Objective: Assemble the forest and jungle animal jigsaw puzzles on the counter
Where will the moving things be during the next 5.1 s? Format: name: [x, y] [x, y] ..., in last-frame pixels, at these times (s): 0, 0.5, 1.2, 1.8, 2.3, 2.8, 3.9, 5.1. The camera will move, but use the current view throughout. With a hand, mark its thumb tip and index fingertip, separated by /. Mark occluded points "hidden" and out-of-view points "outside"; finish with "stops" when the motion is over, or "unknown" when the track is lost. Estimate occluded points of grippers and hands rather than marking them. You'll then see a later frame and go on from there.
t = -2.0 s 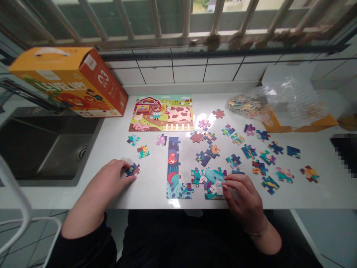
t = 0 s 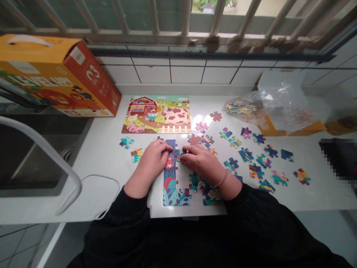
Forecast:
plain brown puzzle piece: [194, 139] [194, 139] [194, 139] [194, 140] [194, 143] [189, 148] [180, 145] [189, 169]
indigo puzzle piece with leaf pattern: [201, 163] [201, 163] [201, 163] [201, 163] [201, 163] [201, 163] [200, 160] [212, 153]
left hand: [167, 151]/[173, 151] [171, 154]/[174, 152] [174, 154]/[174, 152] [173, 153]/[174, 153] [173, 153]/[174, 153] [173, 154]/[174, 153] [176, 150]/[174, 144] [174, 154]/[176, 154]
right hand: [182, 160]/[181, 161] [183, 161]/[179, 160] [182, 161]/[180, 159] [194, 147]/[195, 137] [197, 147]/[197, 138] [194, 152]/[194, 143] [196, 166]/[195, 158] [188, 179]/[191, 176]

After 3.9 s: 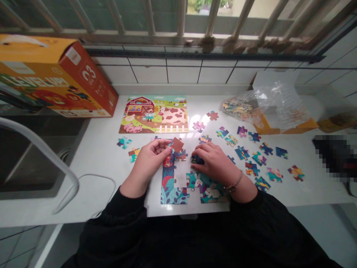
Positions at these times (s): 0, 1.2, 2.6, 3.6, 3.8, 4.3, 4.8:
plain brown puzzle piece: [177, 144] [186, 167] [253, 153] [278, 153] stops
orange, brown and blue puzzle piece: [252, 169] [252, 169] hidden [251, 167] [251, 168] [245, 167] [196, 165]
indigo puzzle piece with leaf pattern: [197, 159] [208, 151] stops
left hand: [173, 149]/[171, 143] [171, 153]/[173, 153] [178, 164]/[179, 158] [174, 157]/[177, 154] stops
right hand: [193, 165]/[192, 157] [185, 177]/[188, 174] [251, 158]/[251, 153] [253, 173]/[251, 166] [252, 172]/[252, 167] [246, 171]/[246, 166] [199, 169]/[193, 164]

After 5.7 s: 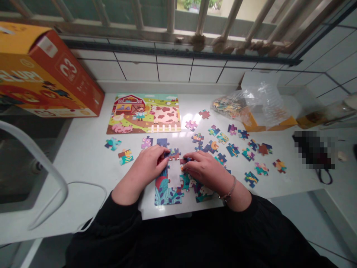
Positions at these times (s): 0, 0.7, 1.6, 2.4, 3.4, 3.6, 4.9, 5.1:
joined teal rabbit puzzle section: [200, 187] [200, 187] [199, 187] [199, 187] [214, 182] [214, 181] [209, 182] [209, 182]
left hand: [167, 158]/[169, 154] [168, 158]/[169, 154] [169, 160]/[169, 154] [177, 165]/[182, 161] [181, 169]/[187, 161] [184, 171]/[188, 167] [183, 170]/[186, 168] [182, 170]/[187, 165]
right hand: [186, 169]/[183, 170] [194, 172]/[190, 169] [195, 191]/[189, 184] [192, 188]/[189, 179] [209, 183]/[207, 173] [209, 181]/[208, 171] [203, 183]/[201, 176] [203, 184]/[202, 176]

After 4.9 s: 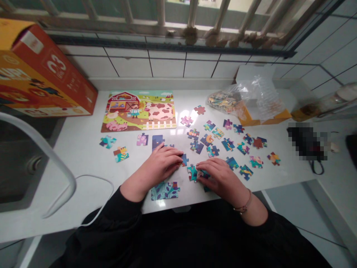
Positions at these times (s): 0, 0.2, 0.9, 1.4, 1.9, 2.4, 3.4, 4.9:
joined teal rabbit puzzle section: [204, 176] [204, 176] [216, 176] stops
dark blue puzzle piece with yellow tip: [248, 138] [248, 138] [248, 138] [248, 138] [248, 138] [249, 138] [230, 134] [170, 160]
left hand: [178, 165]/[182, 164] [178, 165]/[182, 160] [165, 162]/[168, 151] [162, 162]/[166, 154] [134, 153]/[136, 141] [133, 153]/[135, 143] [149, 157]/[154, 151] [167, 170]/[167, 162]
right hand: [198, 177]/[196, 170] [199, 178]/[197, 171] [228, 164]/[224, 158] [242, 174]/[244, 161] [256, 161]/[255, 153] [251, 143]/[249, 133] [227, 138]/[226, 134] [175, 163]/[174, 157]

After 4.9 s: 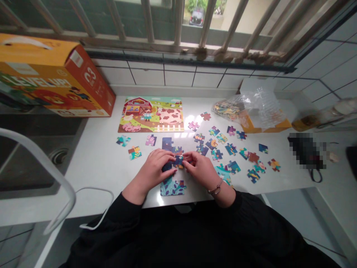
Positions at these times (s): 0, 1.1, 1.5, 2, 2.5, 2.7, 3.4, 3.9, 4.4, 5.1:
dark blue puzzle piece with yellow tip: [178, 159] [179, 160] [178, 162] [177, 162] [178, 164] [178, 164] [181, 167] [188, 161] [186, 157] [180, 161]
left hand: [175, 169]/[176, 162] [177, 168]/[178, 162] [178, 169]/[176, 160] [177, 168]/[177, 160] [179, 173]/[176, 165] [177, 170]/[176, 165] [170, 162]/[177, 158] [171, 162]/[177, 158] [171, 163]/[176, 159] [174, 166]/[176, 160]
right hand: [182, 163]/[182, 158] [183, 167]/[182, 164] [186, 166]/[185, 164] [181, 168]/[180, 163] [184, 165]/[182, 162] [184, 165]/[182, 162] [184, 172]/[181, 159] [187, 165]/[186, 164] [187, 162]/[189, 163] [181, 161]/[187, 160]

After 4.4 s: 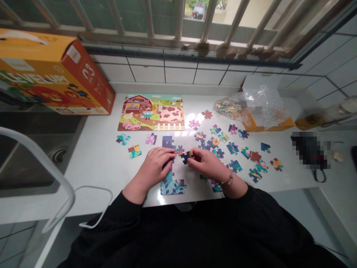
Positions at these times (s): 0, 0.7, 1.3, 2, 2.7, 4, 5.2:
dark blue puzzle piece with yellow tip: [187, 156] [181, 160] [179, 164] [185, 161] [186, 161] [187, 161] [190, 155]
left hand: [171, 162]/[177, 158] [174, 165]/[177, 159] [177, 171]/[178, 158] stops
right hand: [188, 161]/[189, 162] [182, 160]/[188, 159] [183, 160]/[179, 157] [187, 166]/[186, 164] [189, 166]/[187, 164] [190, 166]/[187, 164] [194, 157]/[188, 154]

